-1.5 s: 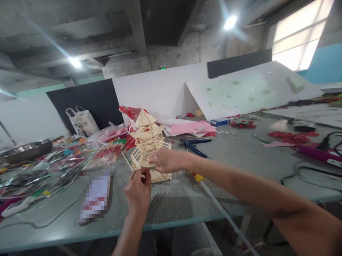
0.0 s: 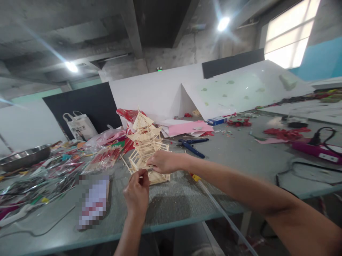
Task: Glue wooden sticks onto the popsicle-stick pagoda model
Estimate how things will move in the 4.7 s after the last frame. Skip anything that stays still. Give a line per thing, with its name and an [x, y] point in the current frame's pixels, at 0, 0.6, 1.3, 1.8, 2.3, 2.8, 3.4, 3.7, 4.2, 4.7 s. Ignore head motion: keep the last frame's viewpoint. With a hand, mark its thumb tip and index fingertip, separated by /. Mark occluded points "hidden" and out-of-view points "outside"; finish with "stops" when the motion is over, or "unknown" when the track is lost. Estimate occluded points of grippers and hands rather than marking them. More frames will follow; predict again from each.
short wooden stick piece: [141, 177] [141, 177] [142, 176] [142, 175] [147, 170] stops

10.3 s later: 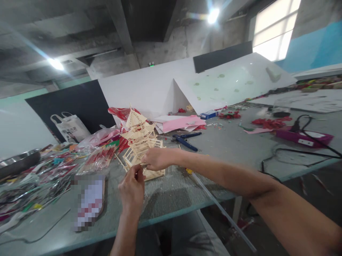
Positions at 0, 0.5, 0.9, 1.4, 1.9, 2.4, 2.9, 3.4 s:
right hand: [148, 168]/[148, 166] [146, 168]/[144, 164] [144, 168]/[139, 163] [144, 167]/[140, 166] stops

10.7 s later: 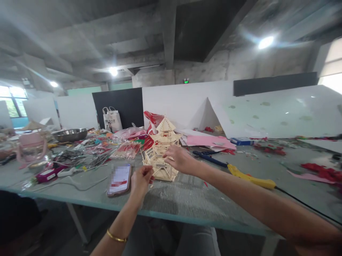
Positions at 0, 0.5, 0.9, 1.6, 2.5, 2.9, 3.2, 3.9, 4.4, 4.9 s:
short wooden stick piece: hidden hidden hidden hidden hidden [96, 178] [142, 180] [158, 180] stops
right hand: [165, 160]/[163, 160] [164, 161]/[161, 159] [164, 163]/[161, 161] [159, 165]/[156, 162] [178, 131]/[175, 133] [178, 132]/[180, 138] [172, 189]/[178, 197] [162, 184]/[161, 183] [162, 180]/[157, 178] [165, 181]/[159, 180]

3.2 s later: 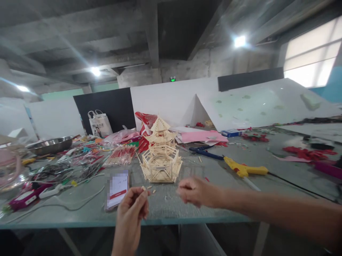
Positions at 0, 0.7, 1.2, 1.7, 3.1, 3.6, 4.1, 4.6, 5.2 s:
short wooden stick piece: [145, 189] [162, 185] [161, 185] [163, 185] [148, 172] [148, 173] [152, 170] [153, 170] hidden
left hand: [147, 192]/[145, 194] [164, 187]/[162, 189] [163, 187]/[162, 190] [163, 187]/[161, 190] [151, 173]/[148, 174] [151, 174]/[148, 172] [153, 172]/[153, 171] stops
right hand: [179, 193]/[186, 201] [167, 189]/[165, 188] [166, 185]/[160, 184] [169, 186]/[162, 185] [176, 182]/[175, 186] [175, 183]/[177, 187] [169, 163]/[167, 163] [161, 167]/[158, 165] [161, 167]/[158, 166]

